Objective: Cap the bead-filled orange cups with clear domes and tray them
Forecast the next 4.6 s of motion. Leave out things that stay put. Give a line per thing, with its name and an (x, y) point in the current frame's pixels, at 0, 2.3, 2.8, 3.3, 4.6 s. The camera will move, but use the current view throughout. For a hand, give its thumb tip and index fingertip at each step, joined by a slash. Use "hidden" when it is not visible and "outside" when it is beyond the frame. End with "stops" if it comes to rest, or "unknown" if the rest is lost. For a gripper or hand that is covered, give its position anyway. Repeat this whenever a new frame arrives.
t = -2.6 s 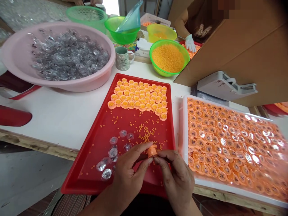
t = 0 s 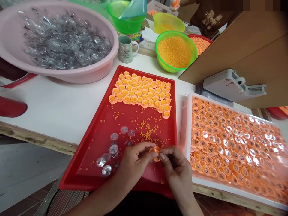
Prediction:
bead-filled orange cup: (145, 104) (145, 104) (145, 104) (144, 104) (148, 142)
right hand: (161, 153)/(159, 157) outside unknown

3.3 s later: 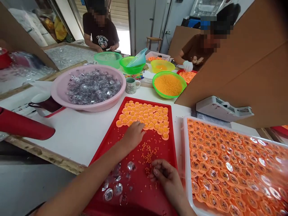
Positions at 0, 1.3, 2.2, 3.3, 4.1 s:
bead-filled orange cup: (145, 127) (149, 163) (155, 175) (159, 174) (158, 168)
clear plastic dome: hidden (155, 174) (156, 173) (160, 169) (158, 165)
left hand: (144, 132)/(146, 130) (152, 165)/(151, 162) (158, 174)/(164, 166) (159, 177)/(160, 167) (160, 169)/(160, 163)
right hand: (154, 167)/(154, 164) (157, 173)/(158, 172) (160, 173)/(157, 176) (165, 181)/(163, 174) (160, 173)/(160, 166)

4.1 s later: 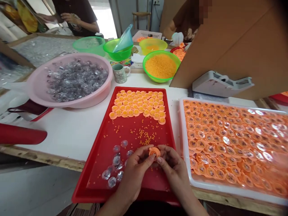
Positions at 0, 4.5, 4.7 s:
left hand: (156, 153)/(156, 147) (166, 160)/(169, 158) (172, 162)/(175, 161)
right hand: (157, 157)/(157, 151) (277, 160)/(273, 162) (214, 154)/(212, 157)

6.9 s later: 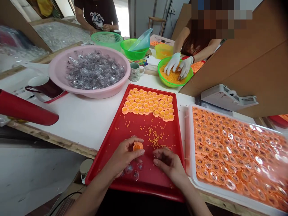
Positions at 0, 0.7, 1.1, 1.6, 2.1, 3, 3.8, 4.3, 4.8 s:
bead-filled orange cup: (138, 147) (152, 151) (154, 151) (160, 156) (163, 154) (164, 156) (165, 154) (168, 154) (164, 150)
clear plastic dome: (156, 157) (169, 152) (165, 153) (161, 154) (164, 151) (166, 151) (166, 149) (170, 150) (168, 146)
left hand: (146, 149)/(144, 141) (160, 155)/(158, 146) (160, 156)/(159, 144) (162, 159)/(168, 148) (163, 159)/(167, 146) (160, 156)/(169, 152) (159, 153)/(169, 149) (168, 158)/(171, 150) (169, 154)/(171, 149)
right hand: (155, 160)/(153, 154) (170, 154)/(169, 150) (168, 150)/(167, 150) (163, 153)/(161, 154) (170, 157)/(167, 158) (169, 158)/(168, 155) (167, 156)/(168, 150) (172, 157)/(173, 151) (172, 154)/(172, 150)

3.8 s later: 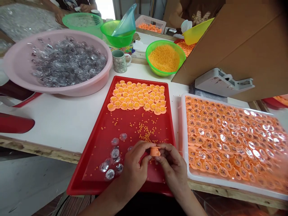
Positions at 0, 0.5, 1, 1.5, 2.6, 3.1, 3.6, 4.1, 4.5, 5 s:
bead-filled orange cup: (155, 151) (158, 152) (156, 148) (166, 153) (161, 154) (158, 152) (157, 152) (157, 151) (160, 156) (159, 153)
clear plastic dome: (155, 148) (158, 148) (157, 144) hidden hidden hidden hidden hidden (160, 152) (159, 149)
left hand: (148, 152)/(157, 147) (156, 158)/(159, 148) (158, 153)/(159, 146) (159, 155)/(168, 148) (161, 149)/(161, 155) (158, 147)/(158, 152) (158, 148)/(158, 152) (163, 156)/(162, 150) (163, 158)/(167, 151) (161, 156)/(163, 146)
right hand: (157, 154)/(157, 147) (161, 156)/(161, 149) (161, 153)/(161, 149) (164, 158)/(168, 145) (164, 157)/(166, 158) (163, 157)/(163, 155) (162, 155)/(165, 159) (163, 157)/(164, 158) (168, 161)/(165, 152) (165, 159)/(164, 150)

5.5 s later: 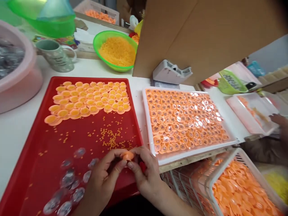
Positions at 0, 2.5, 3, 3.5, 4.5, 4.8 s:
bead-filled orange cup: (128, 157) (160, 142) (167, 138) hidden hidden hidden
bead-filled orange cup: (53, 120) (53, 120) (53, 120) (53, 120) (47, 121) (63, 132)
right hand: (133, 162)/(131, 158) (164, 144)/(156, 146) (166, 138)/(168, 133) (161, 142)/(160, 135) (117, 169)/(101, 170) (116, 167)/(106, 164)

